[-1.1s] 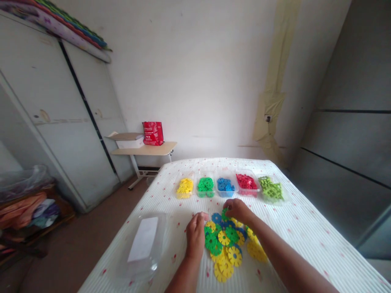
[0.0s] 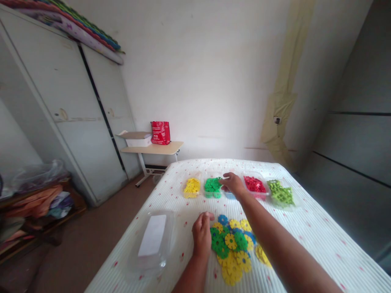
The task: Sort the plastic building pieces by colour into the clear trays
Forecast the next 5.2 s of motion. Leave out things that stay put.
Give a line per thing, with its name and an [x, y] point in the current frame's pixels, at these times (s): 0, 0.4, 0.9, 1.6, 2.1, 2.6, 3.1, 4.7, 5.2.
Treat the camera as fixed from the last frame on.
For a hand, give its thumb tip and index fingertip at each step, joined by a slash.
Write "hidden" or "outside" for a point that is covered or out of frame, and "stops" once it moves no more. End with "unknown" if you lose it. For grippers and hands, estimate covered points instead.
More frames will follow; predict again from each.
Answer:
green flower discs: [218, 242] [218, 242] [218, 242] [212, 241] [210, 245] [209, 248] [208, 202] hidden hidden
left hand: [207, 213]/[213, 219] [208, 214]/[213, 219] [212, 220]/[213, 219] [215, 250]/[217, 236] [208, 256]/[217, 239] [204, 251]/[210, 244] [211, 199]/[207, 199] [206, 215]/[204, 215] [206, 216]/[205, 215]
right hand: [222, 183]/[222, 180] [248, 189]/[247, 191] [263, 213]/[261, 215] stops

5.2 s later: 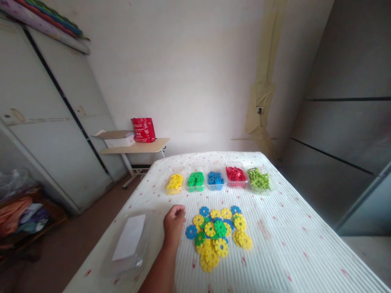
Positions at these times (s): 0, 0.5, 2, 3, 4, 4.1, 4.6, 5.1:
yellow flower discs: [240, 223] [240, 223] [243, 239] [186, 183] hidden hidden hidden hidden
left hand: [185, 210]/[185, 209] [186, 209]/[186, 208] [186, 208]/[186, 207] [181, 208]/[182, 207] [187, 211]/[187, 209] [188, 212]/[189, 210] [200, 214]/[202, 205] [201, 212]/[203, 210]

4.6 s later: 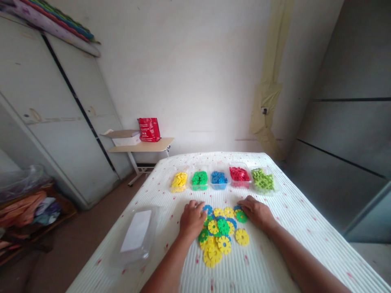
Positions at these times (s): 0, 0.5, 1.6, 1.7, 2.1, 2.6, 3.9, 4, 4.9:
blue flower disc: [207, 210] [205, 208] [213, 196] [213, 183] hidden hidden hidden hidden hidden
blue flower disc: [195, 230] [195, 230] [195, 230] [195, 230] [195, 230] [195, 230] [193, 228] [194, 227] [190, 215]
blue flower disc: hidden hidden hidden hidden hidden hidden [222, 219] [222, 220] [229, 175]
left hand: [204, 212]/[205, 204] [205, 210]/[207, 209] [212, 193]/[212, 191] [212, 183]/[210, 180] [206, 182]/[203, 178] [190, 220]/[196, 214] [190, 235]/[192, 227] [190, 234]/[192, 227] [190, 215]/[188, 213]
right hand: [243, 207]/[238, 206] [244, 209]/[245, 208] [235, 202]/[234, 203] [237, 202]/[236, 203] [238, 204]/[236, 205] [234, 224]/[226, 222] [226, 223]/[218, 216] [226, 224]/[219, 218] [226, 180]/[225, 177]

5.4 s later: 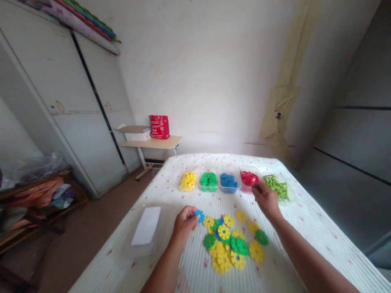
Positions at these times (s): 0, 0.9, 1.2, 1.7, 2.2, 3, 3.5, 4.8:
blue flower disc: hidden hidden [222, 222] [222, 222] [224, 222] [230, 216] [222, 224] hidden
blue flower disc: [219, 236] [219, 236] [219, 236] [219, 236] [218, 233] [218, 228] [219, 228] hidden
left hand: [199, 217]/[197, 213] [221, 184]/[223, 180] [208, 210]/[213, 206] [209, 228]/[220, 223] [215, 237]/[222, 227] [212, 230]/[215, 229] [213, 226]/[217, 226] [210, 225]/[215, 222]
right hand: [254, 189]/[251, 189] [258, 209]/[254, 210] [258, 209]/[253, 210] [231, 224]/[225, 220] [230, 227]/[221, 219] [234, 218]/[236, 218] [228, 227]/[227, 223] [269, 210]/[266, 210]

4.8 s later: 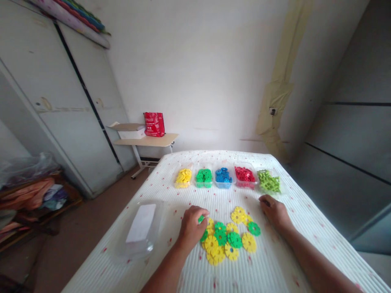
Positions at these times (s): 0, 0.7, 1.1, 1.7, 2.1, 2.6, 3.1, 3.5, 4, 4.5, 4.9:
green flower discs: [220, 232] [218, 231] [218, 231] [215, 222] [203, 207] hidden hidden hidden hidden hidden hidden
green flower disc: [254, 229] [254, 229] [254, 229] [254, 229] [254, 229] [254, 229] [254, 229] [253, 228] [241, 237] stops
left hand: [205, 220]/[210, 217] [217, 238]/[220, 230] [214, 231]/[220, 231] [211, 222]/[212, 224] [203, 206]/[203, 204] [201, 168]/[202, 167] [194, 203]/[198, 201] [192, 212]/[195, 210] [192, 213]/[196, 211] stops
right hand: [262, 204]/[259, 203] [261, 205]/[256, 204] [261, 205]/[256, 204] [260, 205]/[256, 205] [260, 205]/[256, 206] [260, 205]/[256, 206] [259, 207]/[256, 208] [259, 231]/[258, 226] [249, 244]/[237, 235] [245, 250]/[233, 241] [243, 249]/[234, 241]

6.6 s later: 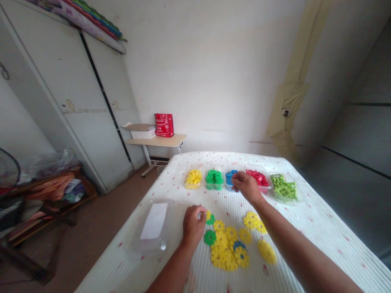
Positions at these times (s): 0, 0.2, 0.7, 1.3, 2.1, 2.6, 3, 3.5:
yellow flower discs: [251, 221] [251, 221] [251, 221] [251, 221] [252, 220] [253, 221] [230, 209] hidden
left hand: [202, 214]/[206, 214] [202, 216]/[207, 214] [205, 223]/[214, 213] [208, 223]/[217, 214] [246, 223]/[246, 219] [250, 220]/[256, 219] [226, 209]/[229, 205] [206, 185]/[206, 180]
right hand: [231, 178]/[231, 180] [258, 196]/[258, 197] [272, 212]/[272, 212] stops

